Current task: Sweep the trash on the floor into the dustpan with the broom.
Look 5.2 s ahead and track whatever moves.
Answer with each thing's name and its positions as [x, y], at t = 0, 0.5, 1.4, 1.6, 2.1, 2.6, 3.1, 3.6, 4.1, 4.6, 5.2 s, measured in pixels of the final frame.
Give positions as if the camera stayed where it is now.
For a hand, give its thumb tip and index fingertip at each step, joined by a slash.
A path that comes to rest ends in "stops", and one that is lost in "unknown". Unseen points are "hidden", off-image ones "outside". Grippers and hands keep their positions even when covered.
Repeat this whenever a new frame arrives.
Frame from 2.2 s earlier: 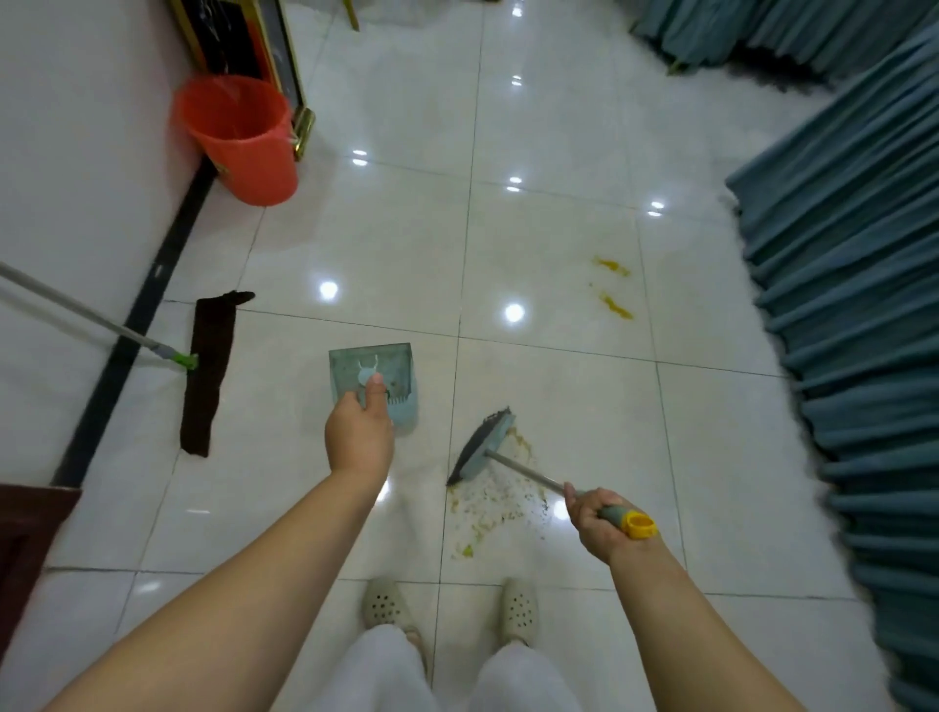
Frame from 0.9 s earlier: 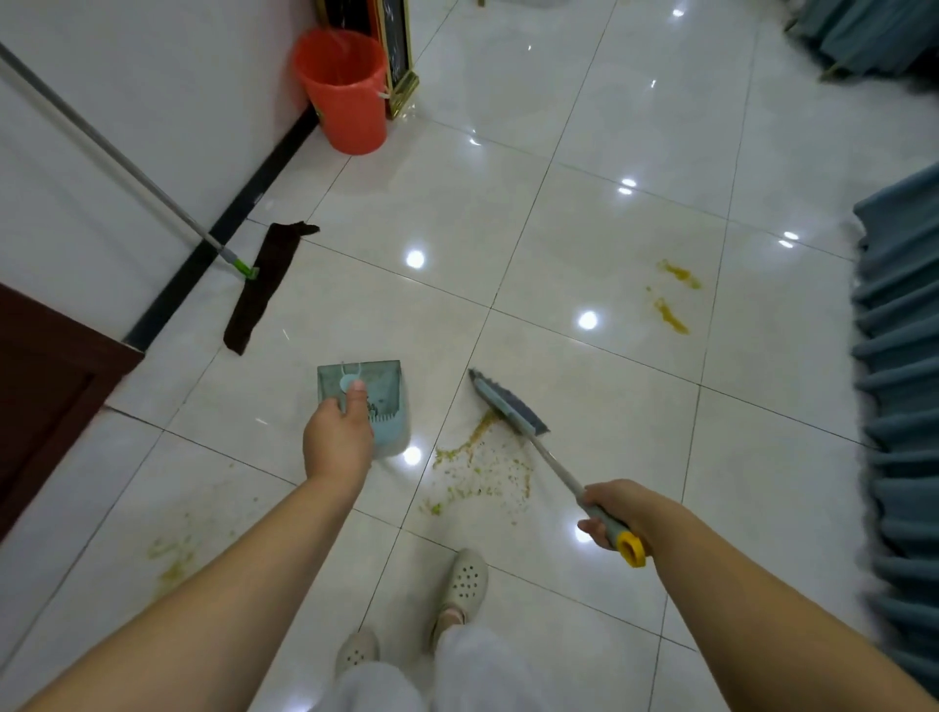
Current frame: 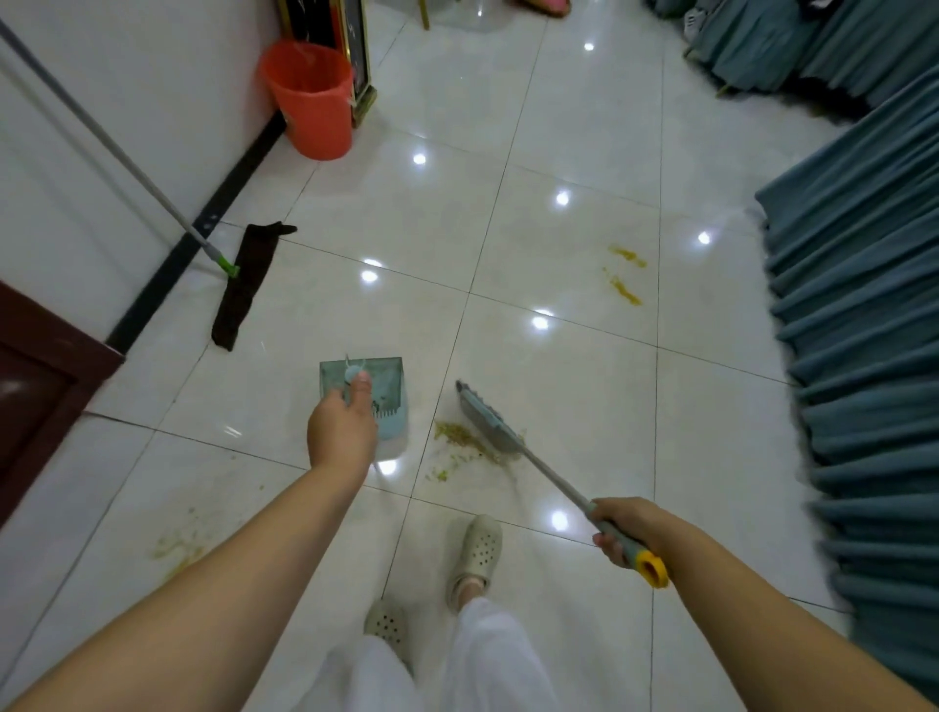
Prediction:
grey-green broom with yellow handle tip: [543, 468] [562, 513] [510, 496] [507, 503] [545, 513] [526, 474] [515, 433] [574, 487] [589, 511] [630, 494] [645, 481]
teal long-handled dustpan: [367, 393] [362, 411] [346, 434] [334, 442] [335, 447] [356, 436] [388, 446] [449, 508] [471, 548] [505, 581] [547, 608]
pile of yellow crumbs: [464, 443] [470, 457] [448, 453] [441, 456] [455, 450] [455, 450] [455, 450] [501, 475] [538, 504] [567, 527] [567, 527]
left hand: [356, 364]/[361, 407] [343, 386]/[350, 429] [319, 405]/[327, 449] [317, 408]/[324, 455] [307, 414]/[313, 458] [332, 407]/[335, 450] [353, 431]/[361, 471] [419, 496]/[435, 535] [434, 542]/[456, 577] [466, 561]/[478, 601] [496, 602]/[504, 648]
right hand: [593, 519]/[592, 526] [580, 552]/[580, 563] [535, 536]/[537, 547] [552, 550]/[555, 562] [563, 533]/[557, 542] [545, 513]/[544, 521] [549, 463]/[543, 467] [636, 513]/[635, 518] [659, 532]/[651, 535] [708, 514]/[703, 513] [678, 506]/[683, 512]

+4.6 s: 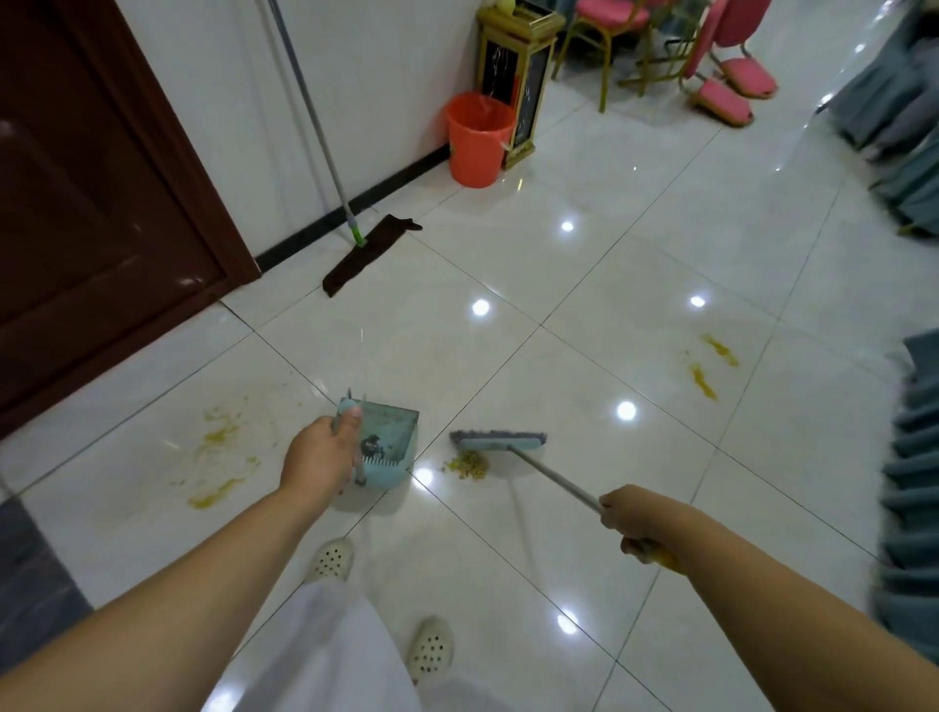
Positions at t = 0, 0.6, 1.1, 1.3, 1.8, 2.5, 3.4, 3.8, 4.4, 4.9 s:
grey-green broom with yellow handle tip: [547, 471] [571, 473] [485, 523] [477, 530] [476, 491] [488, 513] [388, 567] [398, 551] [344, 585] [378, 538]
teal long-handled dustpan: [379, 440] [408, 494] [407, 496] [397, 510] [365, 518] [354, 513] [293, 553] [278, 560] [238, 585] [197, 601]
pile of yellow crumbs: [468, 465] [468, 465] [441, 477] [429, 482] [370, 510] [360, 504] [304, 537] [285, 548] [244, 572] [208, 588]
left hand: [353, 401]/[352, 445] [369, 462]/[355, 498] [378, 457]/[361, 491] [372, 459]/[355, 494] [337, 484]/[316, 520] [330, 471]/[300, 518] [283, 494]/[253, 539] [259, 507]/[225, 552] [220, 528]/[187, 576] [169, 553]/[137, 604]
right hand: [611, 519]/[612, 522] [591, 508]/[596, 518] [514, 573]/[512, 578] [528, 582]/[521, 576] [516, 538]/[512, 538] [510, 560]/[510, 561] [418, 624]/[421, 626] [437, 606]/[439, 595] [389, 644]/[400, 642] [397, 580]/[401, 591]

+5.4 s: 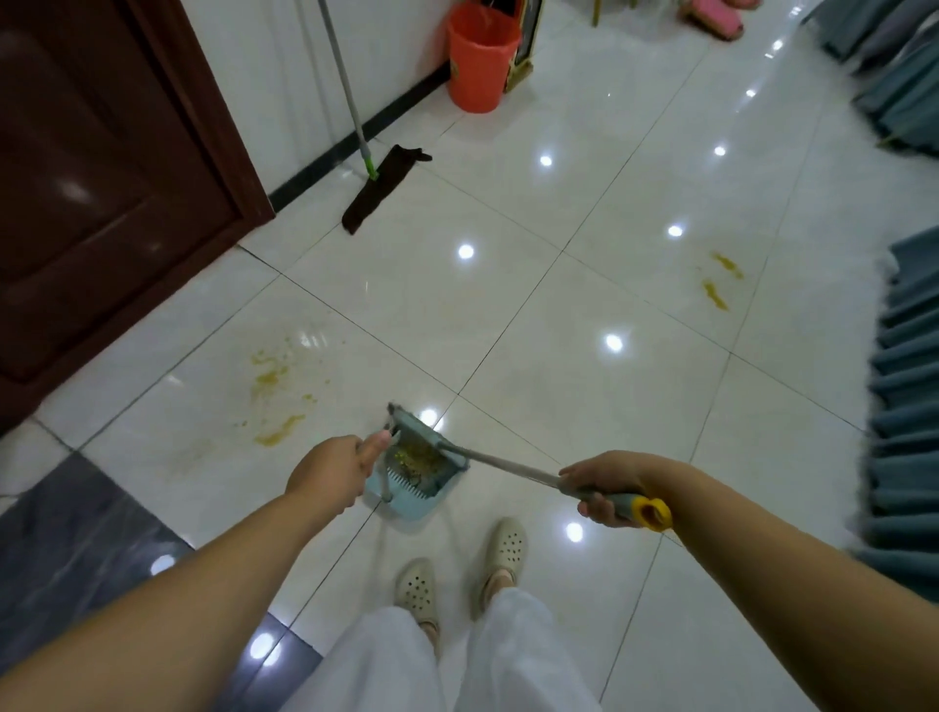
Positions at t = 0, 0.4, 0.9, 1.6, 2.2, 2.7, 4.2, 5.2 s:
grey-green broom with yellow handle tip: [505, 464] [525, 426] [491, 484] [586, 424] [562, 436] [496, 509] [424, 567] [338, 583]
teal long-handled dustpan: [412, 473] [393, 483] [403, 507] [448, 474] [431, 462] [383, 566] [301, 643] [193, 698]
pile of yellow crumbs: [415, 461] [394, 475] [407, 495] [449, 463] [432, 452] [384, 554] [301, 633] [194, 687]
left hand: [383, 428]/[362, 474] [350, 456]/[332, 505] [354, 473]/[339, 525] [399, 455]/[387, 507] [373, 470]/[369, 520] [314, 585]/[318, 637] [247, 604]/[232, 665] [117, 666]/outside
right hand: [564, 493]/[564, 498] [558, 453]/[563, 463] [544, 510]/[548, 518] [616, 458]/[615, 464] [580, 461]/[581, 464] [522, 536]/[526, 538] [488, 609]/[486, 601] [386, 631]/[396, 632]

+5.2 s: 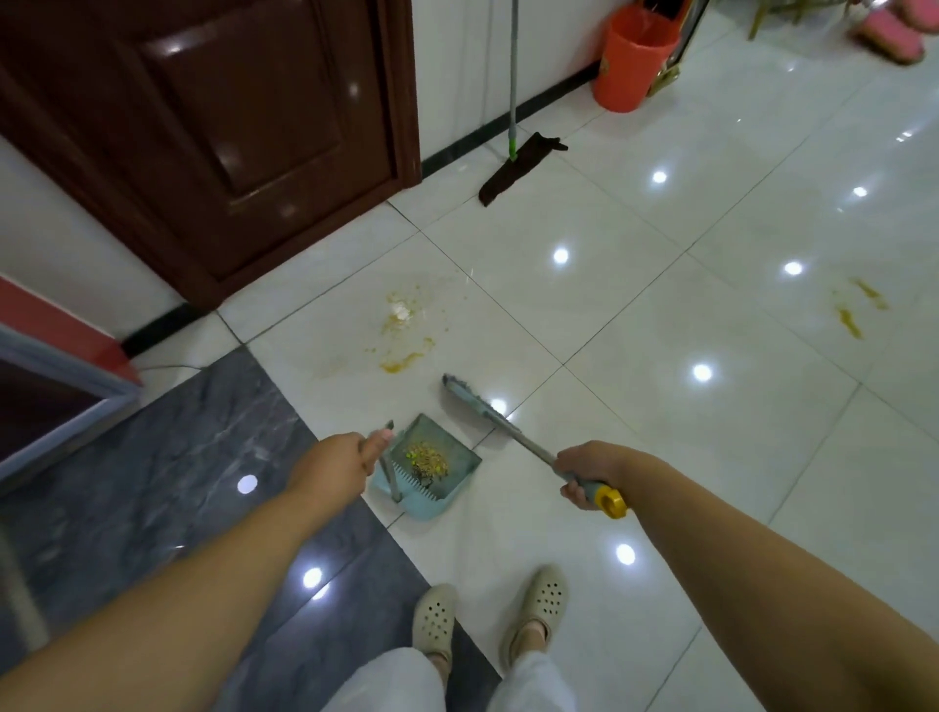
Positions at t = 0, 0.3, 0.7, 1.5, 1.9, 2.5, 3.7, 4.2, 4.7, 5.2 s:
grey-green broom with yellow handle tip: [518, 435] [482, 453] [484, 435] [475, 439] [429, 459] [585, 388] [807, 154] [812, 50] outside outside
teal long-handled dustpan: [425, 468] [415, 476] [382, 484] [357, 489] [357, 494] [433, 433] [704, 151] [718, 49] outside outside
pile of yellow crumbs: [427, 461] [417, 464] [384, 476] [359, 481] [359, 485] [436, 422] [707, 146] [721, 45] outside outside
left hand: [384, 425]/[365, 472] [373, 429]/[356, 478] [333, 442]/[315, 493] [301, 452]/[285, 504] [304, 448]/[294, 502] [422, 354]/[408, 412] [682, 100]/[670, 142] [702, 1]/[684, 36] outside outside
right hand: [557, 477]/[560, 485] [550, 479]/[551, 486] [524, 468]/[528, 476] [512, 471]/[518, 480] [487, 484]/[493, 493] [620, 421]/[626, 429] [831, 179]/[834, 186] [827, 74]/[831, 80] [859, 7]/[864, 9] outside

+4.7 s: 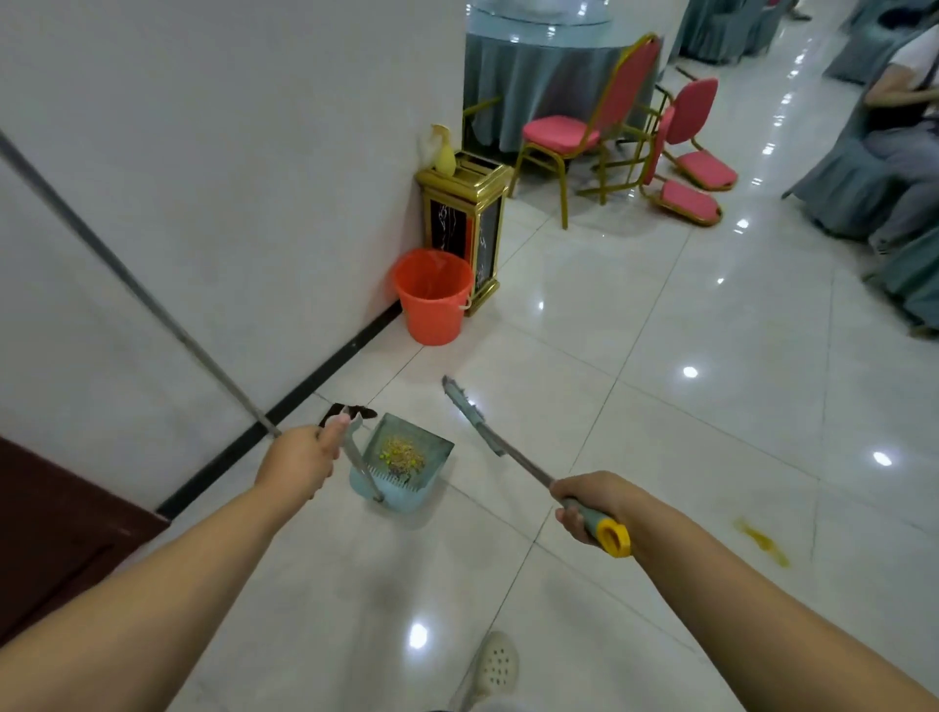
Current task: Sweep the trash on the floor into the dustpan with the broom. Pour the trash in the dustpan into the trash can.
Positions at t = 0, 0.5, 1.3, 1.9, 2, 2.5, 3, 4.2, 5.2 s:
grey-green broom with yellow handle tip: [524, 462] [543, 277] [546, 190] [583, 185] [588, 184] [596, 188] [591, 178] [616, 178] [562, 153]
teal long-handled dustpan: [398, 464] [447, 263] [465, 182] [491, 188] [493, 186] [497, 195] [502, 191] [588, 242] [527, 221]
pile of yellow crumbs: [401, 457] [449, 257] [475, 190] [496, 202] [496, 203] hidden hidden hidden hidden
left hand: [343, 411]/[333, 462] [391, 230]/[385, 274] [462, 210]/[443, 210] [508, 247]/[490, 245] [509, 254]/[492, 253] [506, 271]/[491, 269] [525, 247]/[508, 248] [539, 176]/[553, 200] [546, 217]/[554, 227]
right hand: [552, 496]/[559, 506] [568, 302]/[572, 308] [566, 204]/[565, 211] [603, 197]/[607, 204] [608, 196]/[613, 203] [616, 200]/[622, 206] [611, 186]/[614, 192] [634, 154]/[620, 166] [575, 146]/[575, 150]

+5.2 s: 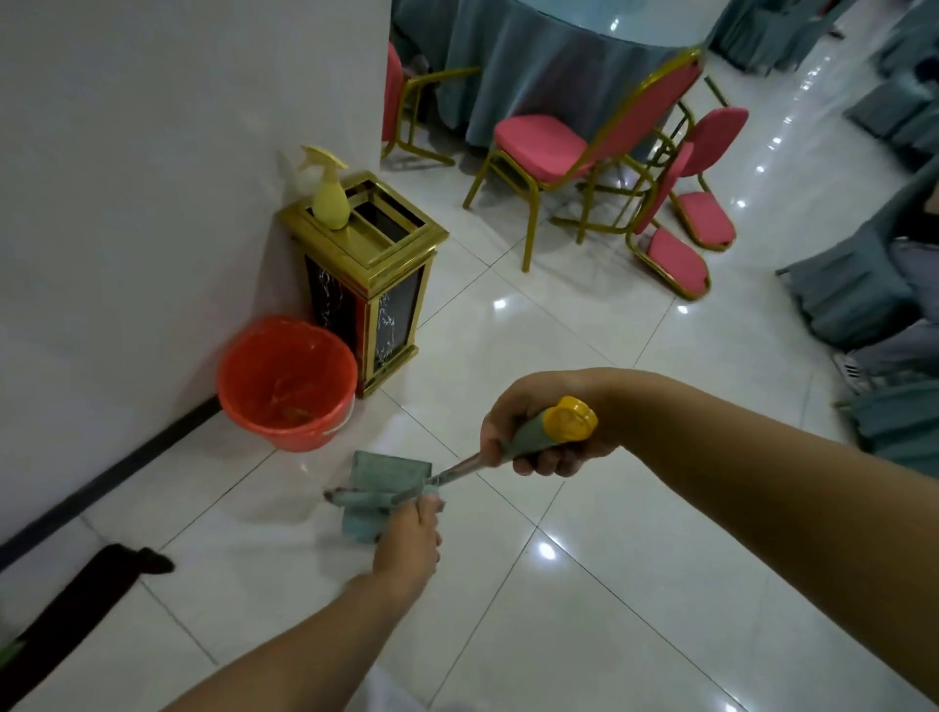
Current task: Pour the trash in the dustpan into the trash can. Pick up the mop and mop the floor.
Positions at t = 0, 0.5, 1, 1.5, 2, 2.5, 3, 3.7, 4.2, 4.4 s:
grey-green broom with yellow handle tip: [459, 470] [465, 400] [527, 398] [577, 343] [564, 317] [551, 332] [536, 352] [536, 352] hidden hidden
teal long-handled dustpan: [386, 493] [398, 453] [423, 444] [463, 408] [465, 398] [424, 467] [424, 467] [424, 467] hidden hidden
left hand: [426, 494]/[439, 515] [445, 451]/[459, 486] [487, 439]/[482, 458] [516, 393]/[516, 400] [503, 362]/[507, 369] [476, 358]/[489, 371] [456, 358]/[479, 369] outside outside unknown
right hand: [497, 445]/[494, 466] [498, 377]/[500, 391] [550, 399]/[562, 411] [592, 313]/[563, 328] [568, 319]/[551, 305] [553, 320]/[541, 301] [546, 370]/[545, 363] outside outside outside

